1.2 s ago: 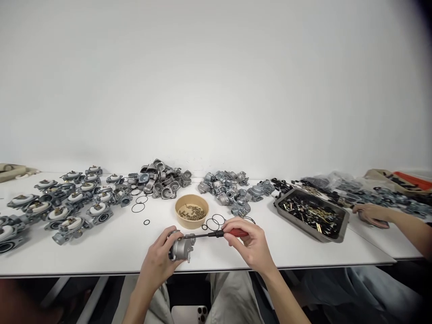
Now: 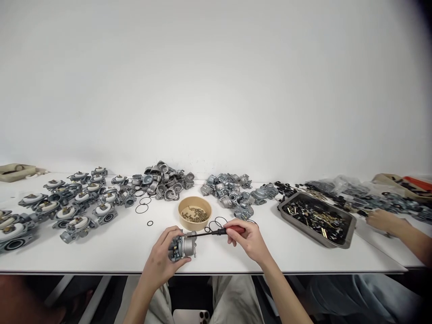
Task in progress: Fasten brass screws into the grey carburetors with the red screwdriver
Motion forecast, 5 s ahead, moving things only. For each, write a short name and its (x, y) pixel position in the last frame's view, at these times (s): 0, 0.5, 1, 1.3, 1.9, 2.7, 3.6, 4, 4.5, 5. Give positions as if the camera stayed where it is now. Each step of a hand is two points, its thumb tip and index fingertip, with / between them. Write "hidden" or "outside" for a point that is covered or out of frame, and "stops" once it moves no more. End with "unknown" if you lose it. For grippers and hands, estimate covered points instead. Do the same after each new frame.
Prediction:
right hand: (227, 229)/(225, 230) (229, 227)/(228, 232) (229, 228)/(226, 233) (230, 227)/(226, 235) (225, 234)/(223, 236) (226, 232)/(221, 233) (224, 236)/(219, 231) (223, 235)/(218, 232) (224, 233)/(219, 236) (222, 236)/(218, 238)

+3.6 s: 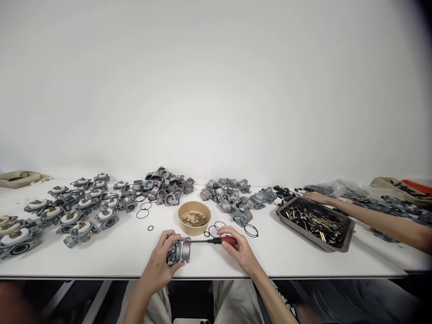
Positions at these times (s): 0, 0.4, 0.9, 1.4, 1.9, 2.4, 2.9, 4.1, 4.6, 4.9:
red-handled screwdriver: (214, 241) (214, 241) (213, 242) (214, 242) (210, 239) (198, 243) stops
grey assembled carburetor: (179, 251) (179, 251) (179, 251) (179, 252) (173, 245) (230, 243) (268, 208) (268, 212) (267, 213) (266, 214)
grey carburetor body with white float: (80, 234) (80, 234) (80, 234) (80, 234) (80, 234) (80, 234) (80, 234) (80, 234) (82, 238) (111, 245)
left hand: (181, 258)/(183, 242) (181, 258)/(183, 242) (181, 258)/(183, 242) (181, 259)/(183, 242) (178, 251)/(174, 236) (234, 250)/(226, 230) (172, 254)/(175, 247) (102, 231)/(87, 226) (86, 233)/(80, 227) (115, 242)/(114, 232)
right hand: (223, 239)/(218, 234) (222, 238)/(217, 235) (222, 236)/(218, 239) (221, 239)/(217, 241) (216, 242)/(213, 241) (226, 242)/(228, 218) (262, 210)/(265, 203) (262, 208)/(267, 201) (255, 195)/(256, 191) (205, 194)/(205, 194)

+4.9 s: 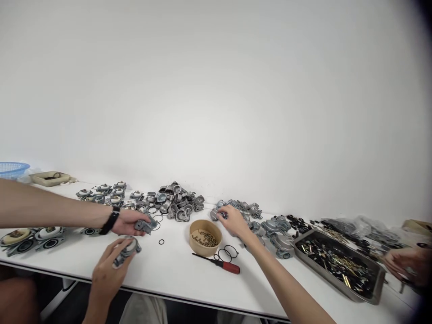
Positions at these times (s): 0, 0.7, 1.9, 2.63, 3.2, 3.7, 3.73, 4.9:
grey carburetor body with white float: (126, 252) (188, 258) (184, 256) (186, 260) stops
grey metal carburetor bowl cover: hidden (183, 213) (197, 237) (191, 244) (191, 252) (192, 252) stops
left hand: (132, 249)/(132, 240) (188, 267)/(192, 254) (184, 255)/(185, 245) (189, 268)/(179, 239) (191, 269)/(187, 241) (192, 262)/(191, 246) stops
right hand: (218, 214)/(217, 213) (182, 213)/(183, 210) (198, 244)/(195, 230) (195, 255)/(187, 240) (203, 254)/(193, 250) (204, 232)/(205, 231) (202, 232)/(205, 232) (208, 235)/(205, 235)

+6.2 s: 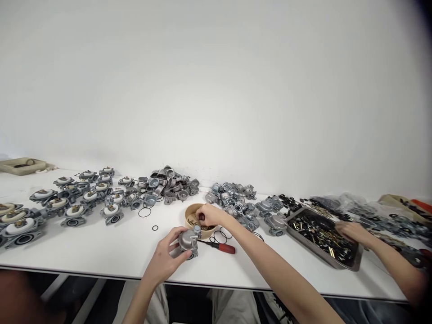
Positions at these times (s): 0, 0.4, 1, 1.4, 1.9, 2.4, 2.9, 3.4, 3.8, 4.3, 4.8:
small brass screws: (200, 217) (206, 213) (202, 243) (200, 245) (204, 242) (183, 234) (181, 235) (181, 236) (181, 237) hidden hidden
left hand: (189, 250)/(188, 232) (194, 253)/(191, 234) (196, 255)/(190, 238) (195, 255)/(190, 238) (196, 256)/(189, 238) (194, 254)/(180, 239) (192, 254)/(179, 239) (193, 254)/(180, 241) (192, 255)/(180, 241) (192, 256)/(183, 237) (195, 259)/(187, 236)
right hand: (198, 222)/(201, 222) (208, 215)/(203, 215) (204, 245)/(201, 245) (203, 247)/(198, 248) (206, 242)/(201, 243) (187, 233)/(183, 234) (184, 234)/(180, 234) (183, 237)/(180, 234) (184, 236)/(180, 236) (196, 217)/(197, 226) (223, 250)/(218, 247)

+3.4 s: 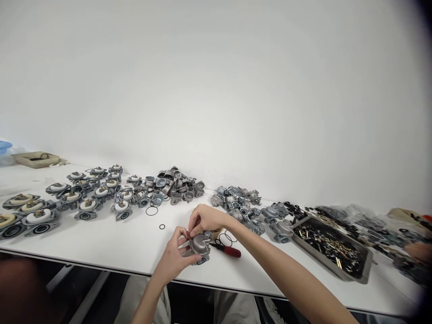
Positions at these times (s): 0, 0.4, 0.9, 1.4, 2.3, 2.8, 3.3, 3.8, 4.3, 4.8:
red-handled screwdriver: (221, 248) (221, 248) (221, 248) (222, 248) (235, 251) (235, 251) (235, 255) (234, 257) (234, 260) (233, 262)
grey metal carburetor bowl cover: (200, 243) (200, 244) (200, 243) (201, 244) (203, 249) stops
left hand: (201, 254)/(188, 240) (200, 255)/(188, 240) (200, 256)/(191, 237) (203, 260)/(194, 236) (198, 259)/(201, 238) stops
right hand: (192, 236)/(189, 234) (193, 236)/(188, 235) (205, 218)/(206, 227) (229, 253)/(224, 250) (246, 249)/(246, 247) (245, 249)/(245, 247) (244, 255)/(242, 252) (242, 260)/(237, 252) (242, 257)/(240, 259) (244, 255)/(241, 261)

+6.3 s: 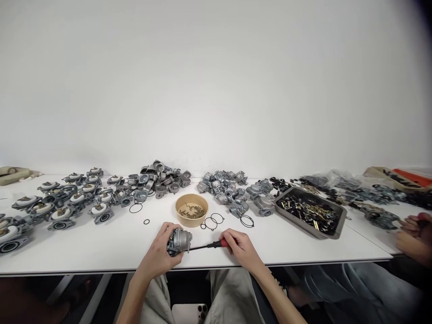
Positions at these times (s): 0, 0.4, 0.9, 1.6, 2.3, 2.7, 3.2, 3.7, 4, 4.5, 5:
red-handled screwdriver: (215, 244) (214, 243) (213, 243) (213, 241) (215, 240) (216, 234) stops
right hand: (223, 235)/(222, 243) (222, 237)/(219, 240) (223, 235)/(220, 243) (220, 239)/(218, 239) (223, 235)/(221, 236) (226, 233)/(222, 231) (225, 233)/(221, 231) (225, 233)/(221, 232) (226, 234)/(223, 232) (226, 231)/(222, 237) (226, 236)/(224, 234)

